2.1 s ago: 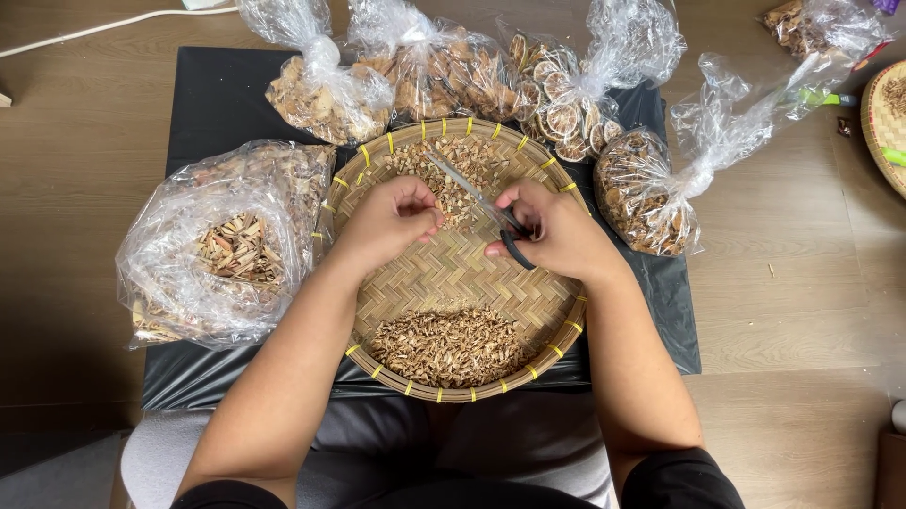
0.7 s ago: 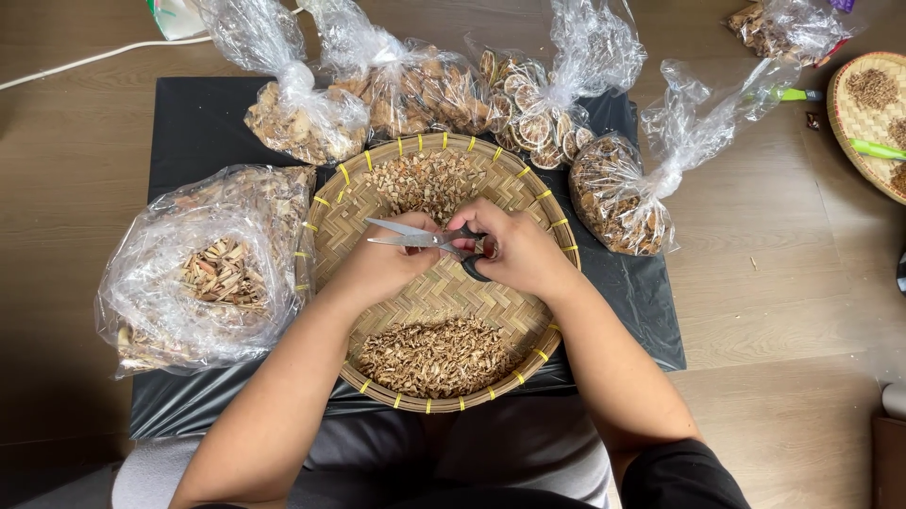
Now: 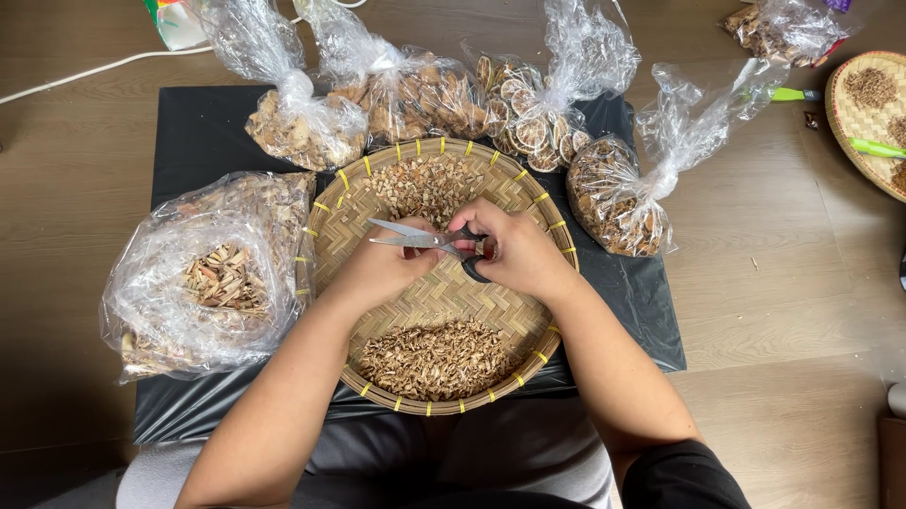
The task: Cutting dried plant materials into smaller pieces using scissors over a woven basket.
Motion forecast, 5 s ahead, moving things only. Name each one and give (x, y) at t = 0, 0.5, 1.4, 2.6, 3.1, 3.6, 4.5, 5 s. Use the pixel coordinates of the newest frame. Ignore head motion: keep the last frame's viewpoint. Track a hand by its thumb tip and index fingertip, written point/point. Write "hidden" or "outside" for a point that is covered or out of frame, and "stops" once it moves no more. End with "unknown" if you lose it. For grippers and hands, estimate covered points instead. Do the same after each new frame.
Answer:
black-handled scissors: (442, 242) (453, 229) (453, 272) (458, 271) (458, 274) (461, 274) (478, 241) (478, 246)
small dried bark sliver: hidden (402, 230) (412, 211) (420, 219) (421, 222) (423, 224) hidden hidden
left hand: (434, 257)/(440, 248) (425, 234)/(420, 231) (417, 217)/(416, 212) (418, 224)/(420, 222) (426, 234)/(425, 230) (421, 236)/(421, 233) (433, 217)/(421, 214) (410, 255)/(409, 234)
right hand: (469, 263)/(460, 229) (466, 262)/(474, 216) (437, 303)/(460, 275) (443, 304)/(463, 279) (442, 301)/(461, 282) (447, 300)/(462, 287) (462, 264)/(483, 241) (472, 283)/(491, 251)

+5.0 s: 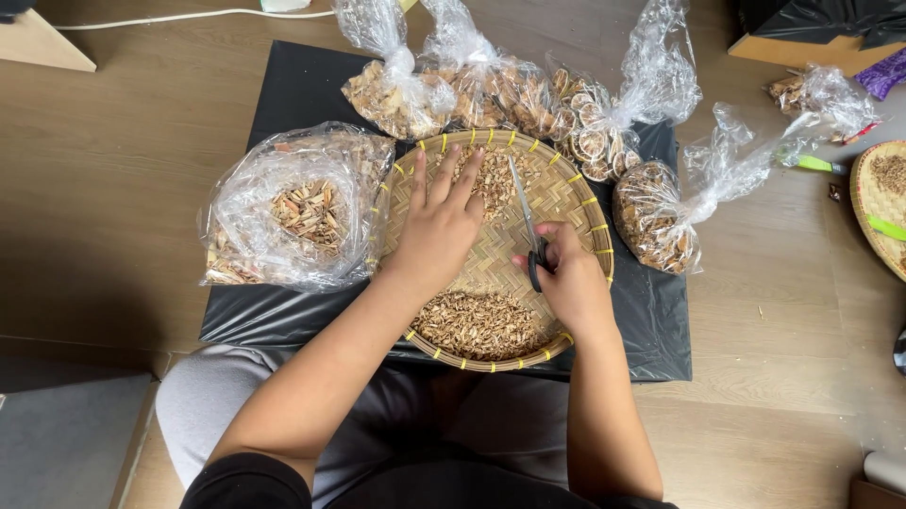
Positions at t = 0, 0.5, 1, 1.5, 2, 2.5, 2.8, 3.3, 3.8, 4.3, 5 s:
black-handled scissors: (531, 229) (583, 241) (591, 233) (585, 234) (560, 237) (508, 243) (495, 243) stops
pale flat dried bark slice: hidden hidden hidden hidden (393, 216) (472, 203) (473, 211) (475, 204) (468, 208) (469, 207) (462, 203)
left hand: (471, 225)/(475, 205) (321, 209)/(317, 189) (314, 235)/(305, 225) (296, 218)/(298, 213) (382, 224)/(390, 212) (464, 209)/(470, 199) (470, 213)/(471, 205) (474, 206)/(475, 199) (472, 210)/(467, 206) (473, 215)/(469, 194) (467, 215)/(467, 205)
right hand: (520, 261)/(541, 237) (557, 265)/(587, 238) (562, 264)/(587, 241) (559, 264)/(583, 242) (551, 265)/(574, 246) (493, 272)/(519, 241) (490, 281)/(511, 248) stops

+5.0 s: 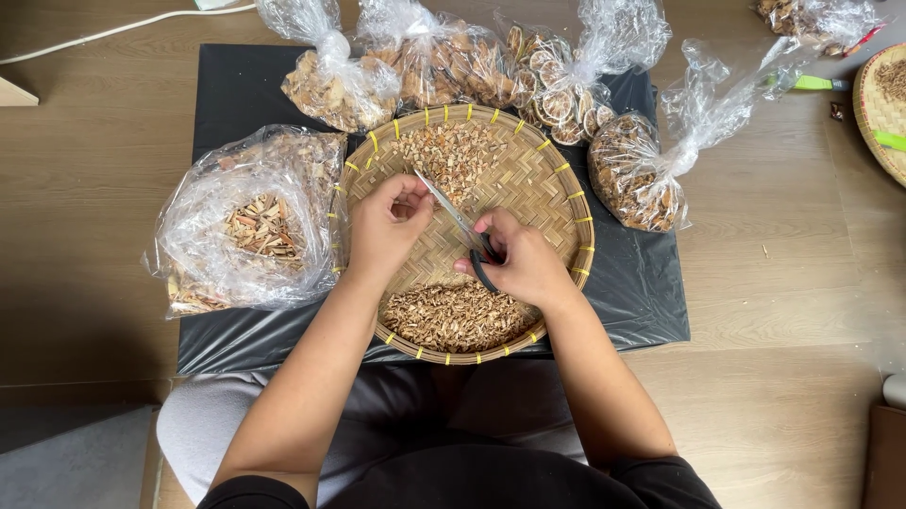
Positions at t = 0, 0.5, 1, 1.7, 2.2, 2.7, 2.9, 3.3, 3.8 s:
right hand: (463, 268)/(480, 233) (462, 269)/(480, 231) (466, 269)/(479, 229) (469, 271)/(478, 233) (470, 265)/(482, 232) (485, 269)/(482, 233) (487, 266)/(483, 235) (491, 264)/(490, 232) (463, 274)/(488, 238)

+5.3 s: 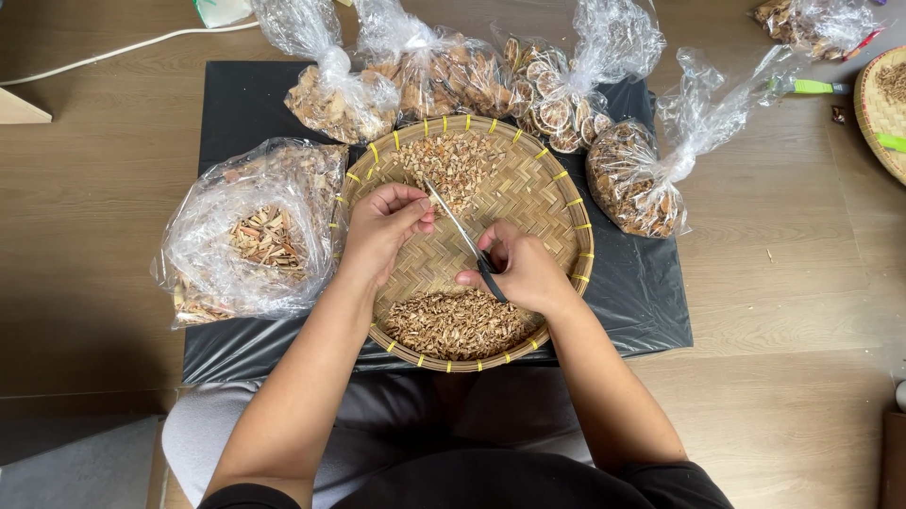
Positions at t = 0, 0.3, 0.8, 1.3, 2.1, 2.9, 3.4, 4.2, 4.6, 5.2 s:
black-handled scissors: (470, 246) (469, 245) (469, 248) (469, 249) (468, 248) (468, 248) (469, 247) (483, 234) stops
left hand: (427, 203)/(426, 197) (438, 211)/(434, 204) (434, 211)/(431, 204) (434, 214)/(429, 205) (425, 205)/(422, 194) (424, 204)/(423, 199) (435, 209)/(435, 208) (445, 198)/(444, 197) stops
right hand: (460, 280)/(481, 251) (458, 282)/(478, 252) (460, 279)/(480, 254) (462, 280)/(480, 256) (455, 285)/(478, 256) (457, 286)/(478, 256) (457, 281)/(479, 253) (476, 267)/(497, 238) stops

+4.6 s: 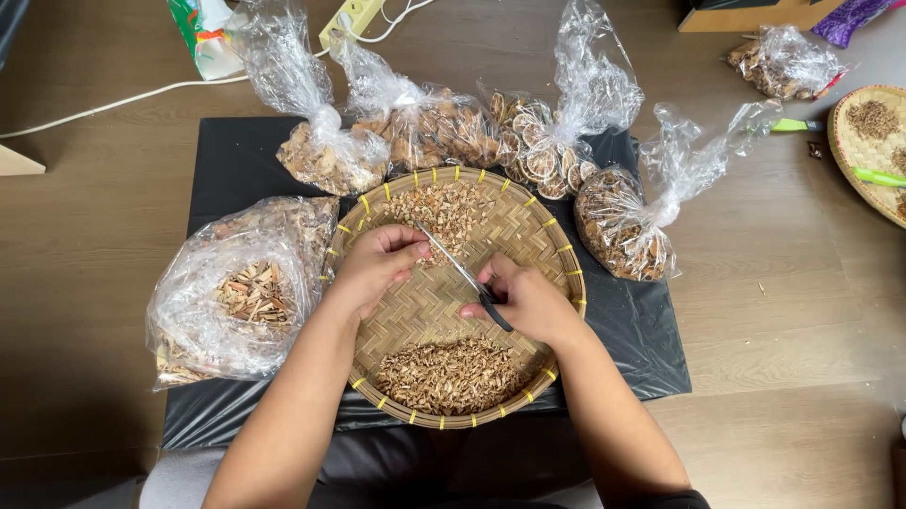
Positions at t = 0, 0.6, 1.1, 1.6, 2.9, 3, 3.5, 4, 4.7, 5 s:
left hand: (430, 246)/(430, 242) (429, 248)/(429, 244) (425, 244)/(426, 241) (428, 242)/(427, 240) (419, 235)/(411, 224) (421, 235)/(414, 225) (431, 245)/(426, 236) (427, 244)/(423, 235) (432, 249)/(426, 242) (430, 251)/(424, 245)

